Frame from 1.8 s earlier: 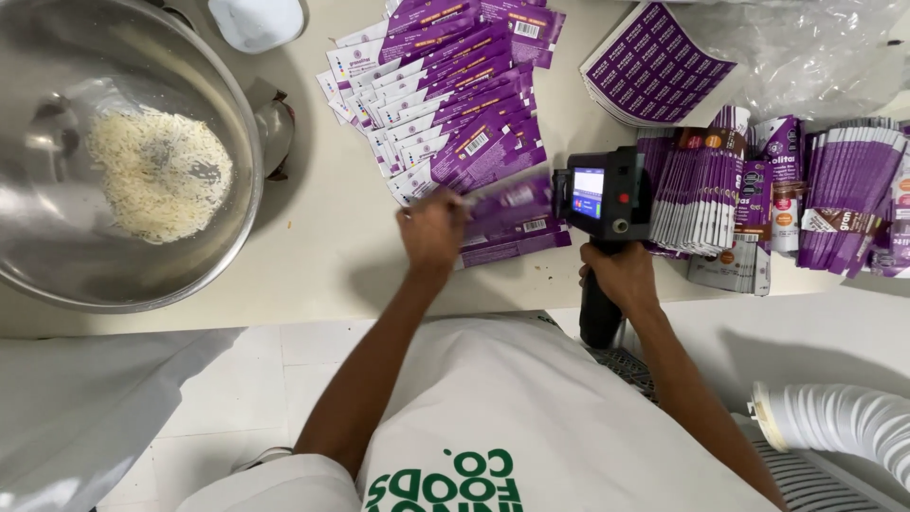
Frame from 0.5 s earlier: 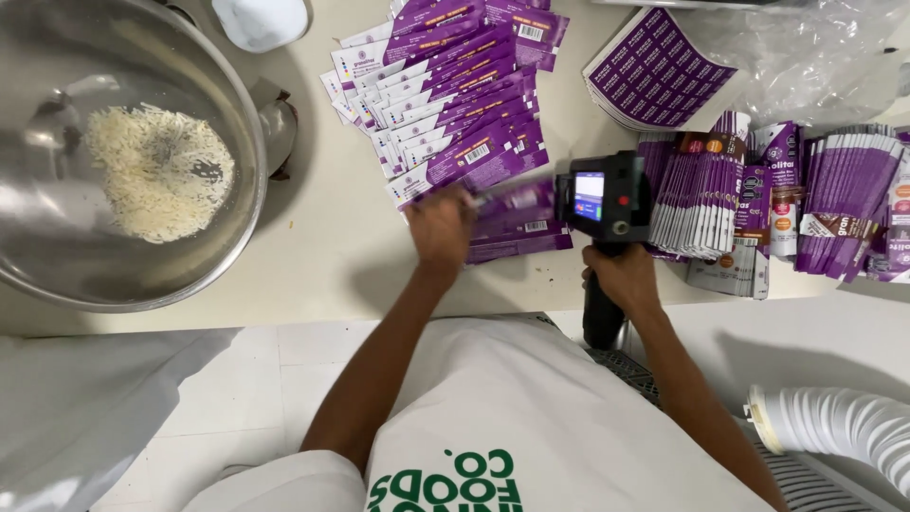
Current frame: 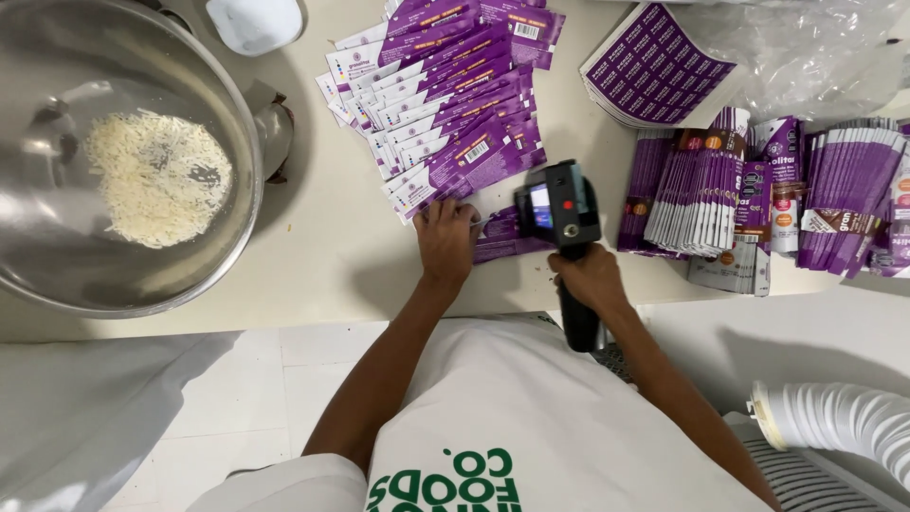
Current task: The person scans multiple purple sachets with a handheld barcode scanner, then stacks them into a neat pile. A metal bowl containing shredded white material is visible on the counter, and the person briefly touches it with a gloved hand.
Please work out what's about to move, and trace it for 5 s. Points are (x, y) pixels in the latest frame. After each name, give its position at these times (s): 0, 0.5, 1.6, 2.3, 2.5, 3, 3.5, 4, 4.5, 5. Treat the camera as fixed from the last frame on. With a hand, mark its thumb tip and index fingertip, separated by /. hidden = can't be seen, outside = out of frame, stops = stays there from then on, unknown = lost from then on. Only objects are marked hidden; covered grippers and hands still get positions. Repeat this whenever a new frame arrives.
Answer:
black handheld scanner: (563, 218) (544, 221) (618, 213) (547, 219) (569, 208) (614, 142) stops
large bunch of purple sachets: (441, 108) (441, 108) (441, 108) (441, 108) (441, 108) (451, 106) (469, 116) (494, 169) (510, 208) (507, 238)
left hand: (477, 228)/(472, 220) (478, 233)/(472, 221) (476, 229)/(473, 218) (482, 215)/(473, 218) (483, 225)/(478, 218) (457, 114)/(405, 70) (465, 77)/(394, 62) (508, 192)/(472, 164) (500, 259)/(479, 147) (533, 181)/(494, 68)
right hand: (547, 265)/(558, 276) (530, 267)/(545, 278) (593, 262)/(590, 258) (543, 262)/(555, 274) (560, 253)/(571, 259) (575, 170)/(598, 171) (513, 196)/(536, 193) (501, 194)/(536, 163) (502, 261)/(510, 212) (503, 235)/(493, 196)

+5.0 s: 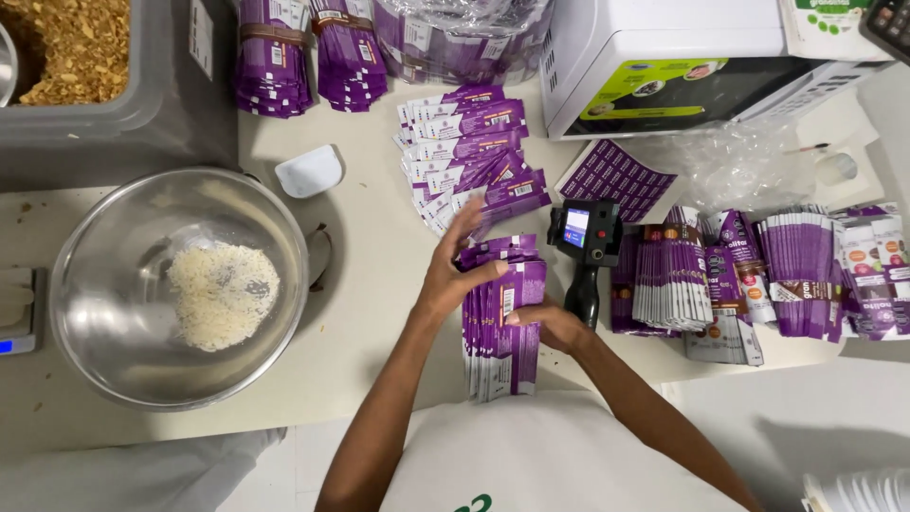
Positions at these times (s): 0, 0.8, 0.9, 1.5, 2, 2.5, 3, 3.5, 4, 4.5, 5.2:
large bunch of purple sachets: (502, 316) (495, 253) (497, 236) (476, 191) (479, 245) (493, 281) (509, 301) (499, 296) (498, 292) (449, 263) (493, 290)
left hand: (513, 268)/(480, 197) (500, 220)/(470, 190) (493, 167)/(459, 133) (494, 122)/(445, 123) (494, 222)/(432, 206) (495, 337)/(451, 240) (488, 285)/(480, 282) (474, 282)/(435, 283) (477, 264)/(458, 269) (392, 234)/(376, 233) (500, 347)/(467, 249)
right hand: (502, 317)/(492, 288) (493, 226)/(503, 236) (495, 207)/(508, 222) (497, 153)/(488, 170) (478, 224)/(499, 218) (500, 338)/(514, 257) (543, 298)/(529, 294) (540, 282)/(525, 281) (532, 281)/(523, 267) (546, 252)/(560, 240) (499, 349)/(489, 295)

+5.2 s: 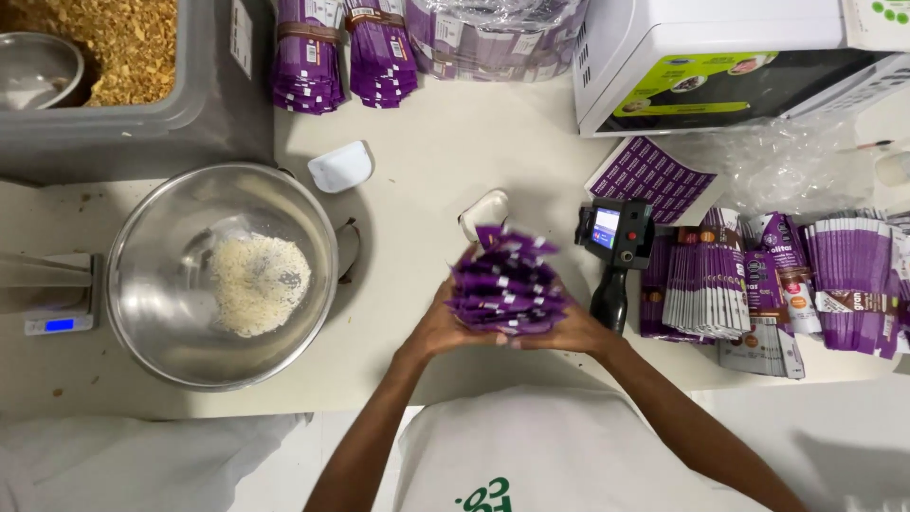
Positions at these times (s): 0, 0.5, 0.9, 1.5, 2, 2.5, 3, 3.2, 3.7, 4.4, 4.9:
large bunch of purple sachets: (508, 287) (542, 283) (550, 337) (526, 342) (535, 321) (532, 268) (521, 286) (516, 295) (527, 298) (506, 314) (547, 322)
left hand: (511, 344)/(482, 246) (457, 194)/(458, 154) (500, 194)/(552, 211) (606, 273)/(598, 200) (520, 226)/(423, 158) (552, 333)/(453, 215) (521, 335)/(466, 227) (502, 299)/(476, 217) (572, 290)/(534, 223) (517, 320)/(501, 283) (570, 354)/(544, 284)
right hand: (512, 346)/(503, 293) (577, 292)/(545, 283) (579, 281)/(547, 272) (572, 288)/(546, 281) (563, 267)/(536, 263) (538, 278)/(526, 252) (509, 340)/(515, 281) (509, 347)/(519, 297) (525, 331)/(525, 298) (565, 324)/(593, 235) (536, 311)/(543, 278)

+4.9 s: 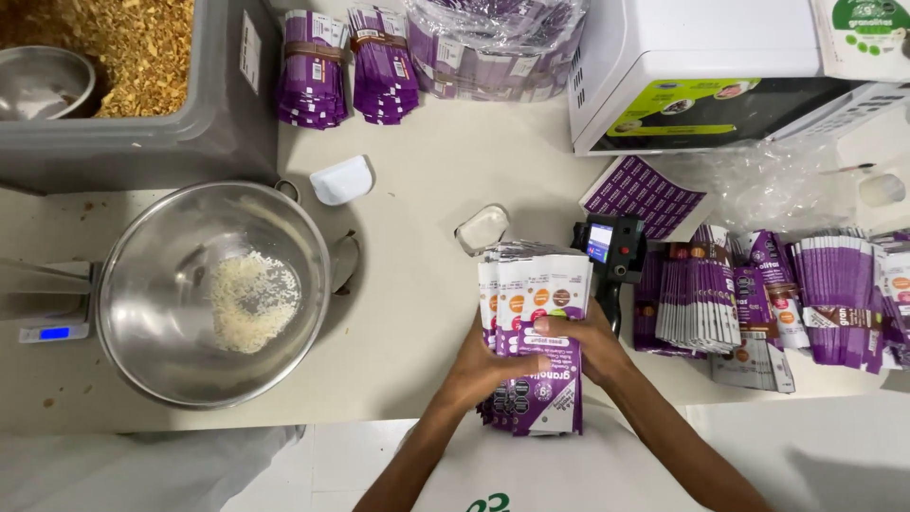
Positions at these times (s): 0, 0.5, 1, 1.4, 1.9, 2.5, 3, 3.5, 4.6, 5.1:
large bunch of purple sachets: (535, 338) (543, 294) (551, 304) (514, 291) (498, 289) (487, 303) (509, 270) (509, 219) (543, 142) (543, 142)
small bundle of purple sachets: (698, 292) (698, 292) (698, 292) (698, 292) (698, 292) (698, 292) (698, 292) (698, 292) (743, 293) (715, 279)
brown and silver wrapper band: (482, 229) (482, 229) (478, 222) (464, 242) (435, 261) (461, 281) (502, 233) (507, 190) (535, 120) (535, 120)
brown wrapper band with barcode: (697, 253) (697, 253) (697, 253) (697, 253) (697, 253) (697, 253) (697, 253) (697, 253) (752, 258) (751, 236)
left hand: (556, 370)/(532, 301) (556, 363)/(536, 343) (488, 258)/(485, 230) (452, 247)/(461, 252) (417, 243)/(428, 251) (427, 267)/(441, 279) (501, 246)/(471, 216) (533, 210)/(499, 187) (598, 241)/(558, 219) (727, 277)/(672, 224)
right hand: (524, 327)/(531, 295) (499, 301)/(533, 284) (527, 294)/(544, 274) (486, 276)/(504, 245) (471, 282)/(473, 248) (445, 284)/(467, 240) (489, 184)/(500, 217) (554, 168)/(560, 173) (724, 294)/(771, 272) (723, 280)/(735, 261)

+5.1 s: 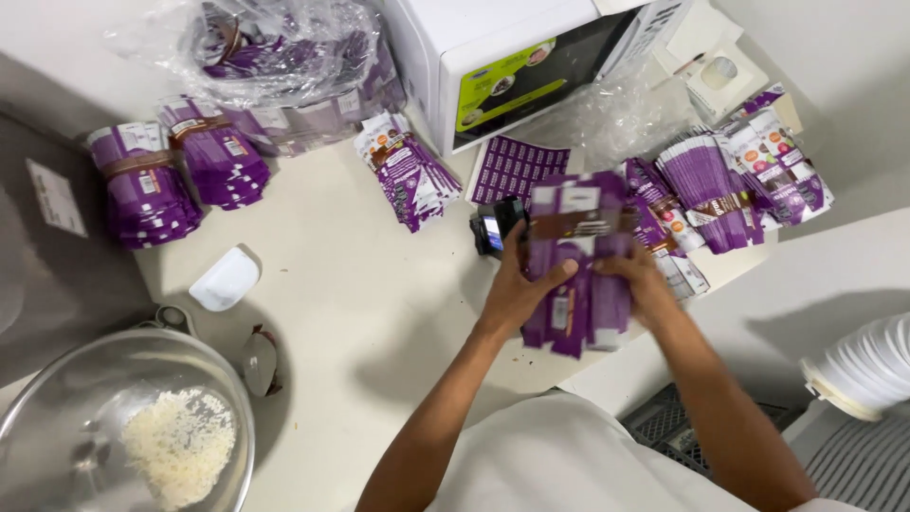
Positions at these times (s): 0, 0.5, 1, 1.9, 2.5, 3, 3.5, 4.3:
small bundle of purple sachets: (576, 263) (459, 333) (424, 316) (422, 324) (422, 322) (426, 321) (404, 348) (314, 362)
brown wrapper band with barcode: (576, 225) (398, 253) (276, 272) stops
left hand: (576, 266)/(523, 224) (371, 263)/(380, 248) (407, 314)/(385, 313) (368, 329)/(367, 320) (370, 331)/(367, 325) (419, 327)/(391, 283) (395, 356)/(350, 323) (316, 386)/(273, 373)
right hand: (577, 267)/(584, 241) (452, 368)/(444, 322) (395, 342)/(404, 306) (400, 325)/(415, 306) (408, 321)/(422, 298) (417, 318)/(425, 296) (384, 366)/(388, 320) (405, 351)/(406, 326)

